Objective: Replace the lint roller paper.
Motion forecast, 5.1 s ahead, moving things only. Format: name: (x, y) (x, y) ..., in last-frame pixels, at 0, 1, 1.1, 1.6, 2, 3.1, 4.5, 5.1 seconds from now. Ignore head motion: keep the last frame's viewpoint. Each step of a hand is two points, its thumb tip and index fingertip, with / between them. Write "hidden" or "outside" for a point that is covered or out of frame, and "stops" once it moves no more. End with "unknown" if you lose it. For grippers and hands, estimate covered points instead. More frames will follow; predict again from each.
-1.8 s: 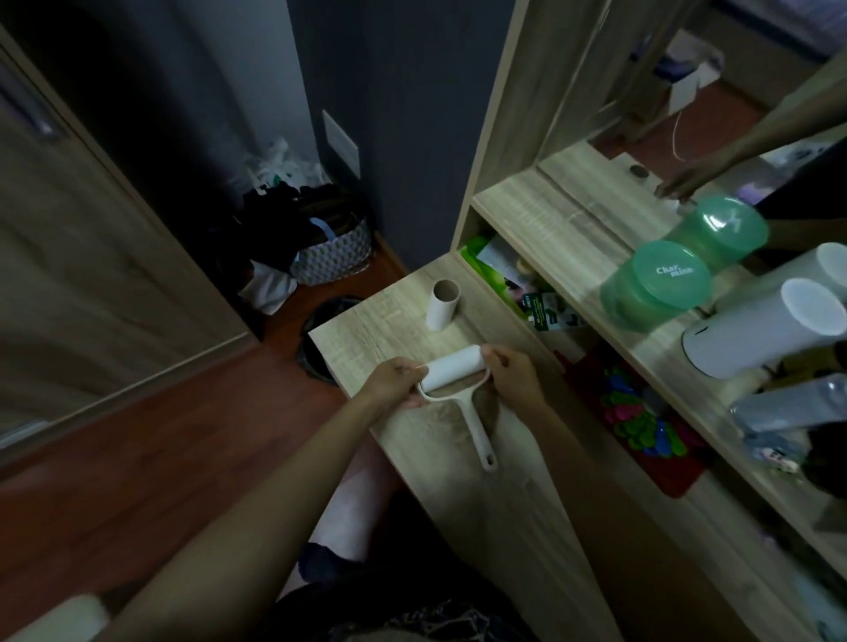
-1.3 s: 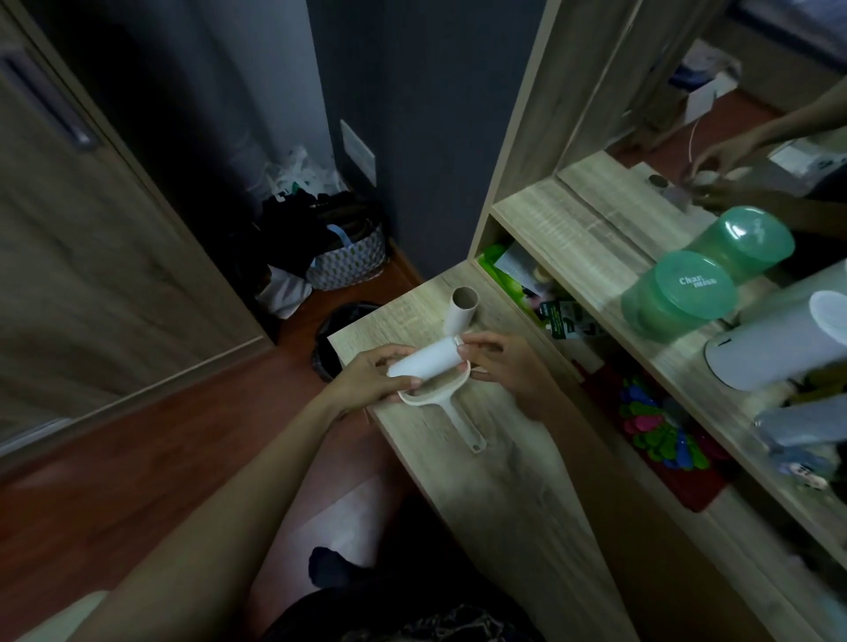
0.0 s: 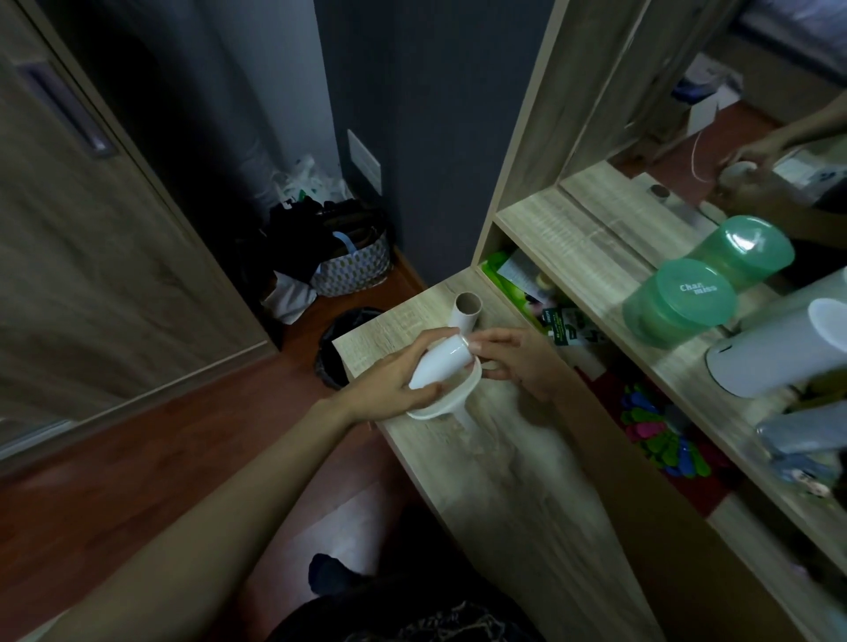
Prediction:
white lint roller handle: (457, 406) (447, 431) (447, 430) (448, 427) (448, 425) (464, 416) (514, 409) (491, 413)
used white lint roll: (441, 363) (439, 383) (439, 382) (434, 375) (432, 372) (436, 361) (416, 368) (422, 361)
left hand: (447, 385)/(455, 329) (442, 402)/(457, 349) (440, 403)/(454, 348) (440, 393)/(444, 339) (440, 389)/(446, 336) (442, 369)/(439, 328) (417, 363)/(413, 338) (417, 356)/(416, 350)
right hand: (471, 346)/(465, 342) (468, 371)/(462, 370) (464, 378)/(459, 375) (466, 365)/(461, 367) (464, 378)/(461, 363) (459, 362)/(467, 352) (505, 364)/(505, 381) (453, 351)/(449, 342)

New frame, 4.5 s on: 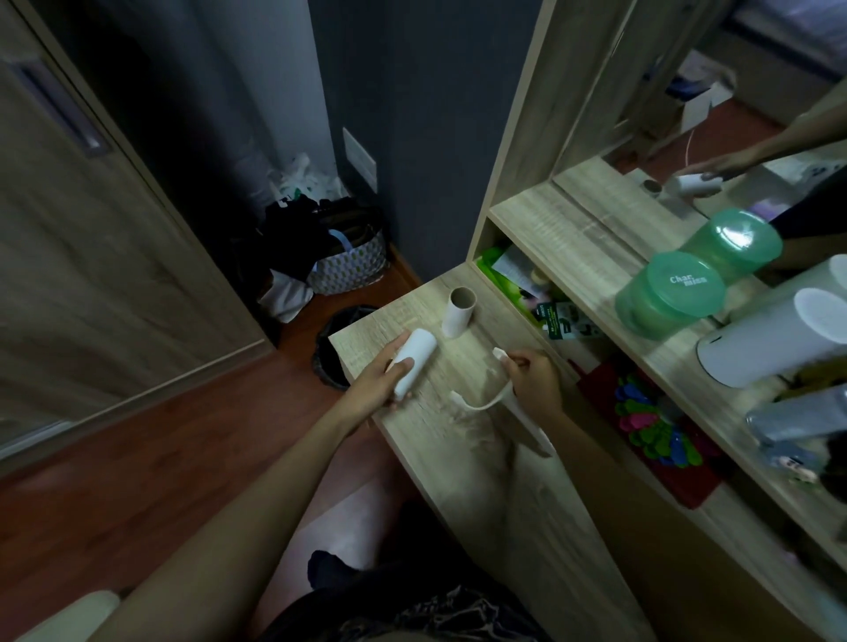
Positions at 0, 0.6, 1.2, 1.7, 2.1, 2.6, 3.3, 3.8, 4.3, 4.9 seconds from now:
white lint roller handle: (508, 401) (487, 404) stops
used white lint roll: (412, 361) (417, 355) (409, 344) (410, 345) (412, 353) (411, 352) (395, 346) (407, 349) (421, 345) (426, 346)
round white end cap: hidden hidden hidden hidden (448, 354) (449, 352) (452, 365) (446, 373) stops
left hand: (412, 356)/(408, 333) (413, 350)/(411, 345) (394, 328)/(386, 320) (396, 327)/(383, 319) (398, 331)/(391, 324) (397, 333)/(390, 325) (371, 334)/(363, 321) (387, 340)/(385, 333) (394, 338)/(398, 325) (401, 344)/(404, 330)
right hand: (500, 357)/(500, 374) (448, 345)/(444, 336) (436, 363)/(446, 338) (435, 362)/(448, 341) (436, 375)/(451, 354) (434, 367)/(458, 348) (453, 368)/(459, 361) (440, 340)/(440, 346) (446, 338)/(444, 338) (452, 341)/(449, 340)

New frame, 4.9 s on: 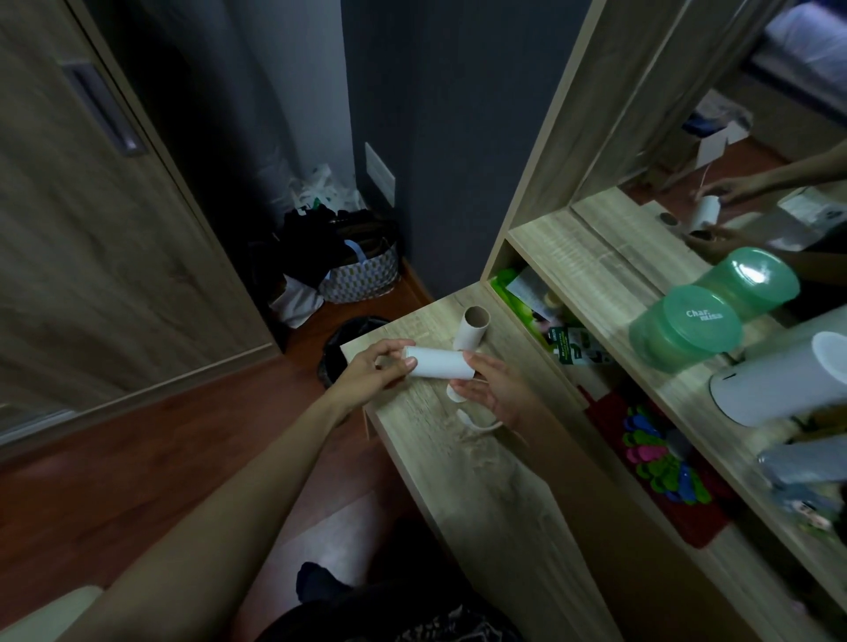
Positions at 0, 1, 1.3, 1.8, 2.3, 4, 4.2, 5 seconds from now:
used white lint roll: (438, 363) (442, 370) (444, 371) (453, 369) (472, 367) hidden (348, 351) (350, 340)
round white end cap: hidden hidden hidden (415, 360) (412, 383) stops
left hand: (414, 359)/(417, 345) (417, 366)/(418, 354) (415, 372)/(419, 357) (415, 366)/(419, 356) (418, 400)/(419, 372) unknown
right hand: (464, 359)/(461, 358) (466, 367)/(465, 365) (470, 368)/(467, 367) (478, 365)/(475, 366) (497, 370)/(492, 369) (385, 314)/(391, 313) (384, 313)/(389, 312) (385, 315)/(390, 319)

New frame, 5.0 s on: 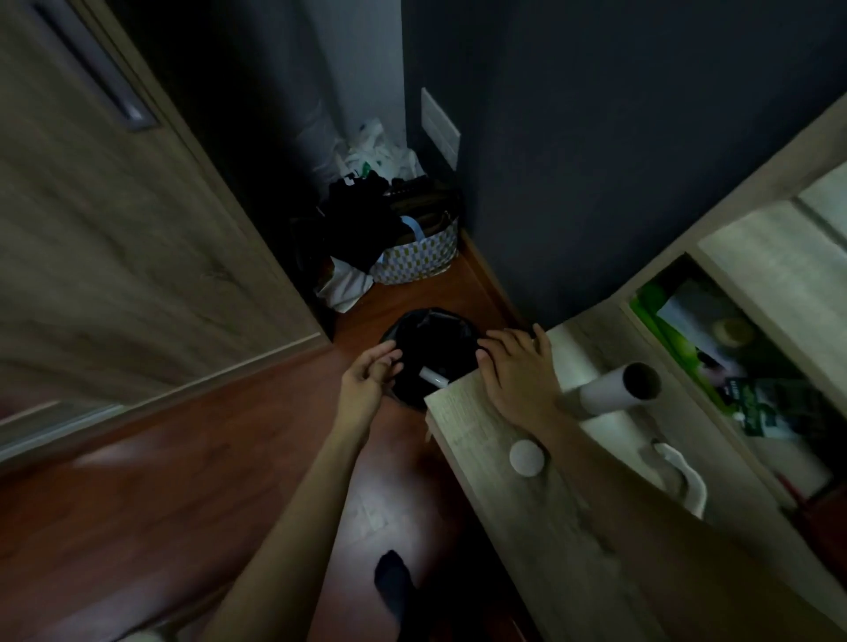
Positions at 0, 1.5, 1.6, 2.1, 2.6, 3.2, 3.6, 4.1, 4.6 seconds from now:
new white lint roll: (617, 390) (607, 384) (596, 379) (553, 390) (562, 400) (570, 399) (580, 409) (612, 416) (598, 422)
round white end cap: hidden (625, 476) (636, 466) (644, 421) (655, 439) hidden hidden hidden hidden
round white end cap: (527, 458) (527, 458) (527, 458) (527, 458) (527, 458) (527, 458) (527, 458) (530, 461) (546, 402)
left hand: (386, 365)/(395, 349) (621, 403)/(637, 360) (610, 399)/(612, 352) (532, 400)/(530, 382) (540, 401)/(542, 386) (549, 403)/(545, 386) (567, 419)/(550, 381) (533, 488)/(539, 428) (548, 416)/(539, 388)
right hand: (484, 353)/(484, 350) (616, 484)/(623, 474) (622, 475)/(632, 453) (633, 432)/(639, 399) (637, 453)/(643, 416) (645, 446)/(646, 405) (649, 443)/(638, 421) (667, 451)/(668, 431) (661, 451)/(655, 430)

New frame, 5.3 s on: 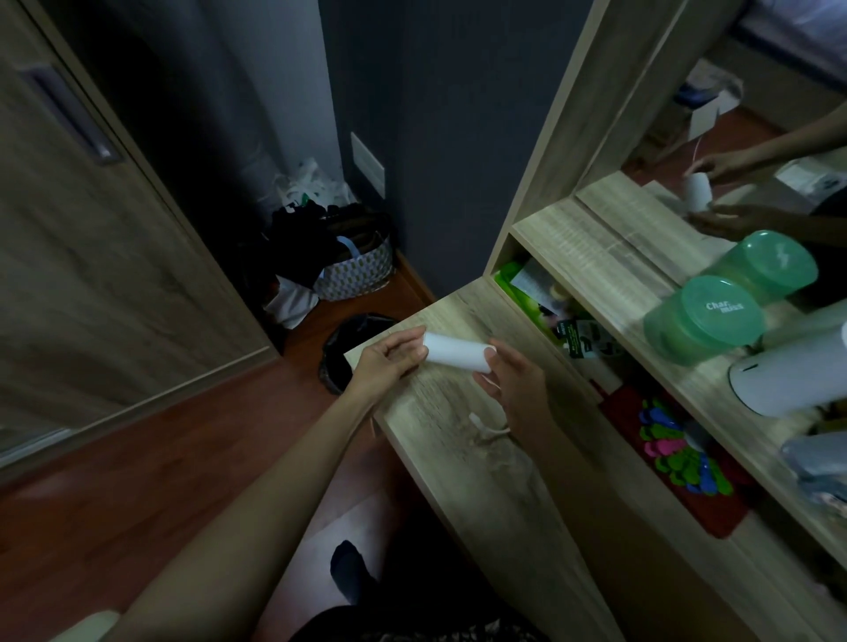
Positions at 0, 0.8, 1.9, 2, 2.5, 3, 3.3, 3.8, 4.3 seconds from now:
white lint roller handle: (507, 430) (507, 430) (521, 406) (518, 400) (509, 385) (502, 369) (499, 366) (500, 369) (493, 359)
new white lint roll: (458, 352) (452, 366) (440, 361) (441, 360) (436, 343) (444, 343) (447, 344) (454, 342) (445, 339)
left hand: (422, 354)/(421, 335) (451, 388)/(444, 367) (444, 376)/(432, 376) (444, 375)/(434, 374) (445, 353)/(438, 302) (450, 347)/(440, 313) (452, 350)/(445, 315) (458, 353)/(449, 311) (449, 345)/(439, 313)
right hand: (487, 353)/(488, 341) (478, 352)/(480, 347) (522, 382)/(518, 389) (514, 373)/(508, 385) (508, 359)/(502, 373) (497, 342)/(496, 344) (498, 340)/(497, 342) (502, 340)/(500, 340) (496, 326)/(497, 316)

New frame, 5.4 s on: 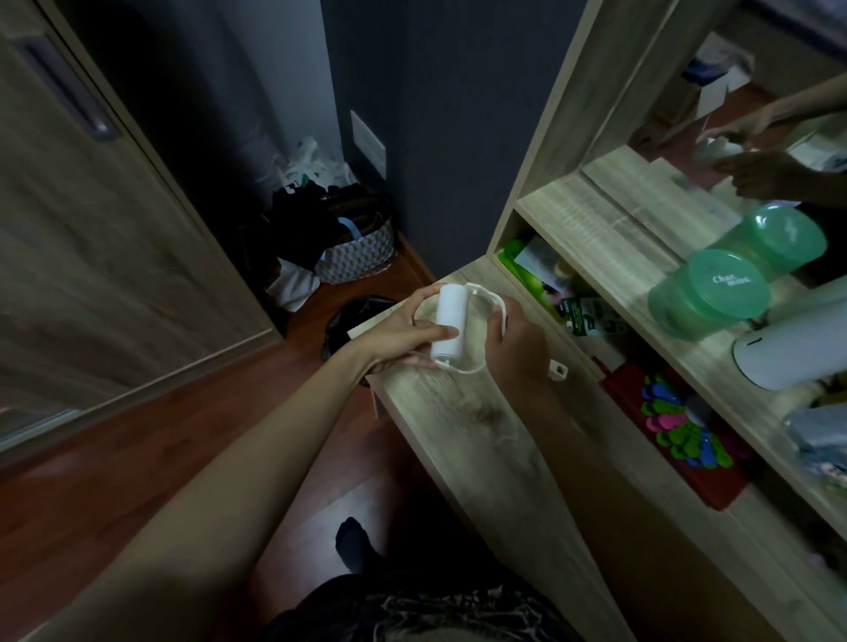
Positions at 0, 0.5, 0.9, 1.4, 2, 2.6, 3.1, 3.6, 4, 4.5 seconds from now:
white lint roller handle: (500, 338) (495, 351) (490, 359) (481, 348) (473, 354) (473, 350) (470, 347) (469, 352) (460, 331) (455, 319)
new white lint roll: (450, 322) (449, 338) (448, 343) (441, 340) (436, 343) (435, 338) (433, 334) (436, 336) (433, 302) (444, 276)
left hand: (456, 334)/(447, 291) (457, 351)/(453, 306) (454, 358)/(454, 311) (444, 355)/(442, 305) (437, 365)/(437, 310) (436, 358)/(432, 305) (433, 354)/(434, 299) (435, 357)/(439, 305) (431, 323)/(430, 284) (434, 289)/(438, 265)
right hand: (497, 311)/(498, 300) (495, 320)/(494, 316) (491, 325)/(485, 332) (491, 321)/(475, 330) (481, 329)/(468, 342) (482, 325)/(470, 338) (480, 323)/(468, 334) (480, 331)/(467, 340) (471, 312)/(454, 328) (459, 309)/(438, 334)

